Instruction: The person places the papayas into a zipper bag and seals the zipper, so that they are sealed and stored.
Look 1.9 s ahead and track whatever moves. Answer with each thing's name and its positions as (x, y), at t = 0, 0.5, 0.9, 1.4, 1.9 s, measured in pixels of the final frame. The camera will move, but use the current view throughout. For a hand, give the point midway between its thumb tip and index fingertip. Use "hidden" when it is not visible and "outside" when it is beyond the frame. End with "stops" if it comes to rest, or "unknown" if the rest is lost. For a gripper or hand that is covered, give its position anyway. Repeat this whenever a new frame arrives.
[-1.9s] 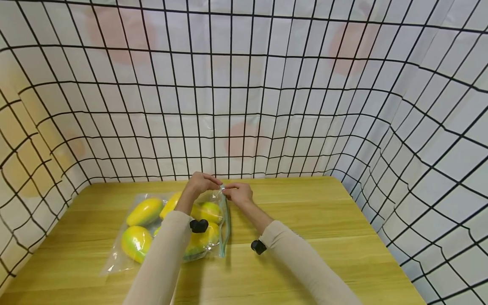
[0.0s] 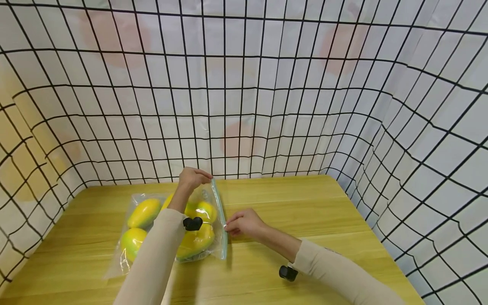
right hand: (228, 227) (230, 238) (232, 252) stops

